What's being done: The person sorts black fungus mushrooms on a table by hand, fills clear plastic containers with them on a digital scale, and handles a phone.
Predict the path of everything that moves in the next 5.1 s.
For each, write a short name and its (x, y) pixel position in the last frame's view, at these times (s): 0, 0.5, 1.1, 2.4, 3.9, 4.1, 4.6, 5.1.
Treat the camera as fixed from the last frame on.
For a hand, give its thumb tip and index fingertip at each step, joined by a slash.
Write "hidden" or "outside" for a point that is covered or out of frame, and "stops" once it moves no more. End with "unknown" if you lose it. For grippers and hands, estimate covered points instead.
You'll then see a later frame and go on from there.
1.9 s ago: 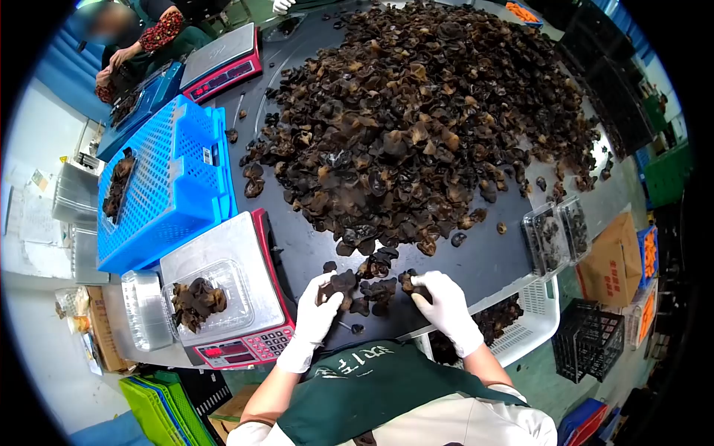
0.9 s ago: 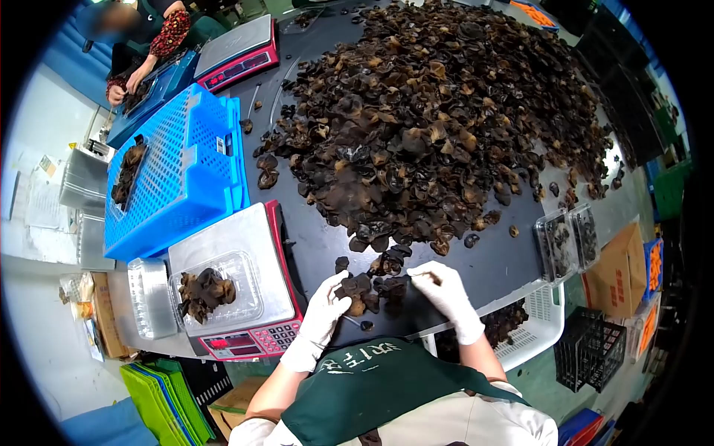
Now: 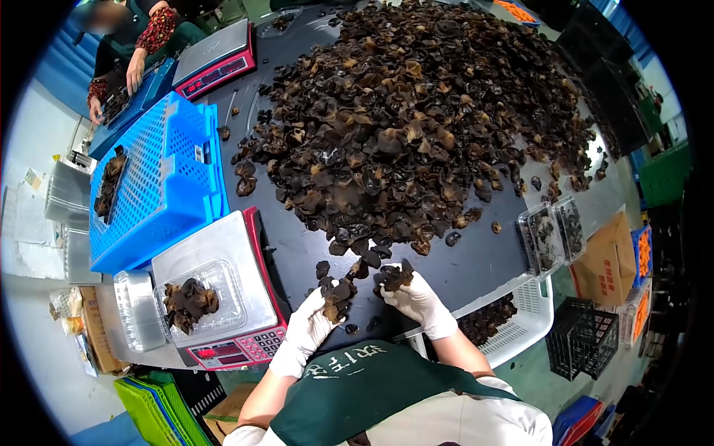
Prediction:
handful of black fungus: (337, 299) (354, 297) (200, 300) (206, 297) (206, 297) (206, 297) hidden hidden
handful of black fungus: (394, 277) (367, 287) hidden hidden hidden hidden hidden hidden
handful of black fungus: hidden hidden (353, 275) (410, 278) (380, 291) (342, 296) (196, 264) (197, 278)
handful of black fungus: hidden hidden (321, 287) (328, 282) (281, 308) (172, 306) (195, 289) (190, 303)
left hand: (317, 293)/(335, 282) (325, 295)/(344, 291) (214, 297)/(183, 282) (314, 286)/(325, 273) (285, 311)/(279, 287) (172, 311)/(158, 291) (208, 312)/(196, 293) (229, 328)/(172, 306)
right hand: (398, 280)/(383, 271) (370, 293)/(365, 280) (401, 281)/(393, 265) (427, 263)/(413, 260) (377, 279)/(369, 271) (344, 282)/(330, 276) (198, 258)/(193, 255) (193, 256)/(190, 251)

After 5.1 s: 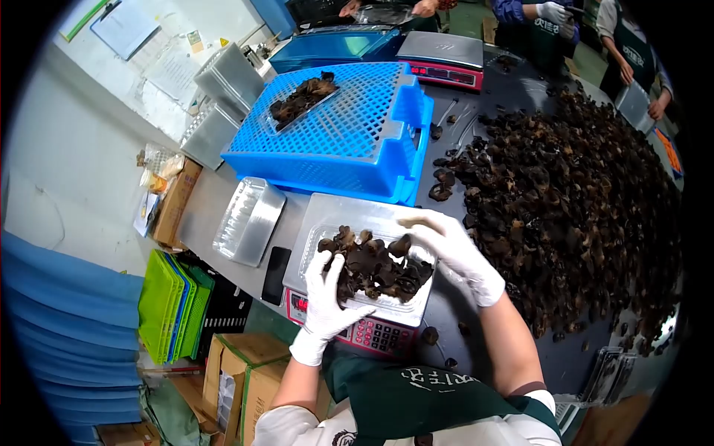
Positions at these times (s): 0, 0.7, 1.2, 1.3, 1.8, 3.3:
clear plastic container: (371, 264) (375, 270) (383, 269) (382, 269) (382, 265) (359, 148)
left hand: (374, 306)/(340, 256) (372, 306)/(357, 238) (366, 307)/(346, 239) (363, 310)/(343, 238) (383, 302)/(370, 241) (304, 170)/(303, 165)
right hand: (411, 231)/(401, 223) (381, 301)/(386, 246) (415, 310)/(422, 244) (424, 309)/(435, 245) (425, 294)/(423, 263) (414, 159)/(414, 150)

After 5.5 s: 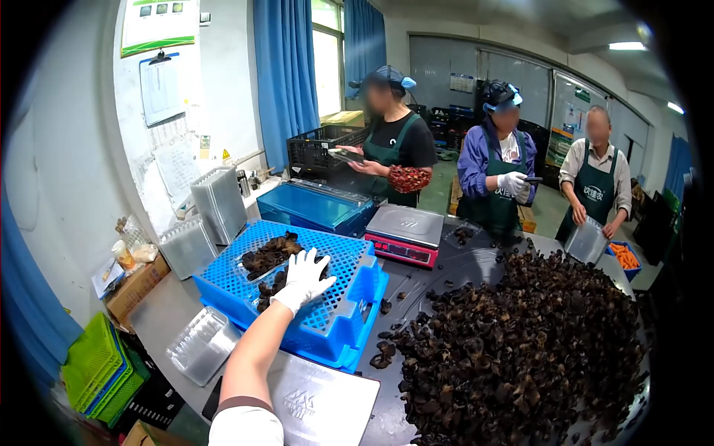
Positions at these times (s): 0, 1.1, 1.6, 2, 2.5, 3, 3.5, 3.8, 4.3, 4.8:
clear plastic container: (292, 284) (300, 267) stops
clear plastic container: hidden (203, 343) (203, 343) (210, 346) (209, 347) (304, 406) (320, 413) stops
left hand: (332, 281)/(326, 258) (280, 306)/(274, 295) (201, 349)/(199, 345) (195, 345)/(193, 343) (190, 340)/(194, 340) (261, 418)/(271, 414) outside outside outside outside

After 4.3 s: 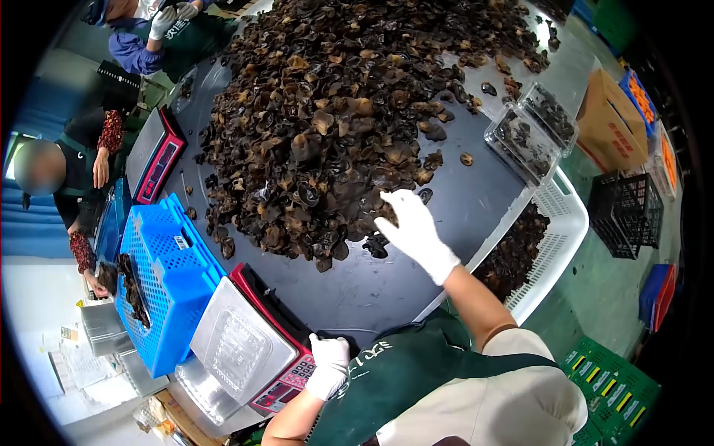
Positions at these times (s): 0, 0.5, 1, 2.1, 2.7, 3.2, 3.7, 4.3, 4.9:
left hand: (338, 343)/(336, 350) (340, 318)/(336, 312) (328, 260)/(316, 240) (318, 278)/(307, 262) (359, 293)/(356, 285) (318, 304)/(313, 291) (311, 300)/(308, 289) (316, 299)/(311, 287) (318, 301)/(312, 289)
right hand: (380, 225)/(384, 201) (372, 225)/(369, 219) (381, 216)/(379, 208) (507, 224)/(487, 240) (385, 275)/(385, 267) (362, 220)/(355, 213) (363, 221)/(359, 217) (437, 300)/(439, 296) (399, 300)/(395, 286)

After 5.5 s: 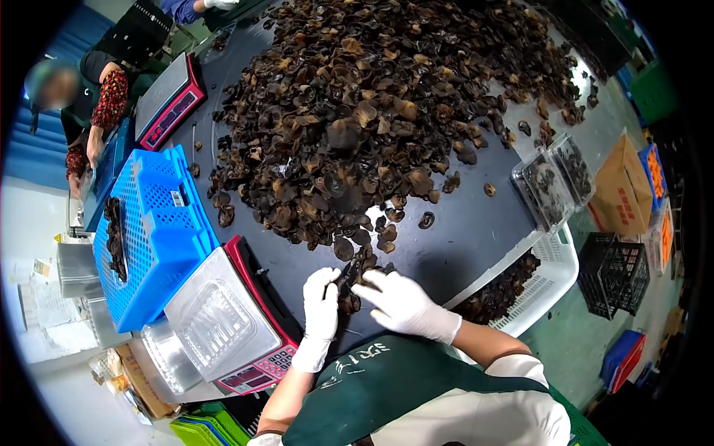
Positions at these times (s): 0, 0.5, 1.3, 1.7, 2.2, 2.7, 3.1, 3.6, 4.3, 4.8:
handful of black fungus: (348, 290) (352, 289) (346, 304) (348, 305) (341, 309) (347, 309) (248, 328) (232, 323) (217, 333) (217, 333)
handful of black fungus: (374, 271) (361, 270) (374, 286) (380, 293) (383, 302) (367, 300) (400, 272) (339, 287) (242, 324) (242, 324)
left hand: (333, 287)/(337, 274) (345, 282)/(346, 275) (336, 295)/(342, 288) (330, 272)/(332, 255) (348, 325)/(334, 298) (358, 324)/(349, 307) (265, 338)/(243, 327) (245, 330)/(223, 317) (198, 349)/(185, 335) (343, 316)/(335, 291)
right hand: (378, 308)/(363, 281) (358, 293)/(348, 265) (356, 326)/(348, 317) (365, 246)/(363, 232) (393, 326)/(375, 293) (374, 310)/(355, 298) (397, 256)/(381, 247) (322, 268)/(303, 268) (272, 302)/(263, 290) (388, 288)/(378, 278)

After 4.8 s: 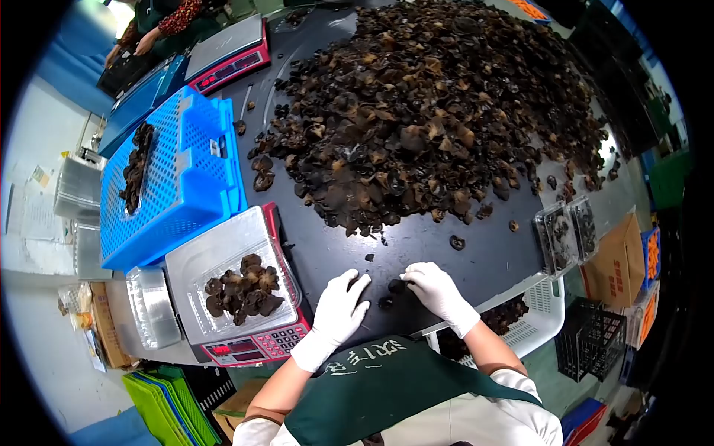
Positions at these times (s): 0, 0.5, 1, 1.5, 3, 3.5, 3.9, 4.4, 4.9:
small heap of black fungus: hidden hidden hidden hidden (433, 176) (400, 280) (392, 282) (406, 285) (406, 285)
left hand: (365, 306)/(365, 279) (386, 309)/(387, 291) (383, 310)/(385, 302) (373, 301)/(378, 292) (212, 299)/(200, 278) (386, 306)/(382, 266) (381, 303)/(385, 285) (371, 312)/(371, 306) (362, 313)/(360, 283)
right hand: (411, 289)/(406, 277) (394, 293)/(397, 280) (447, 244)/(456, 239) (418, 235)/(417, 228) (409, 199)/(424, 172) (433, 244)/(437, 229) (401, 271)/(400, 246) (433, 283)/(437, 264) (448, 277)/(448, 268)

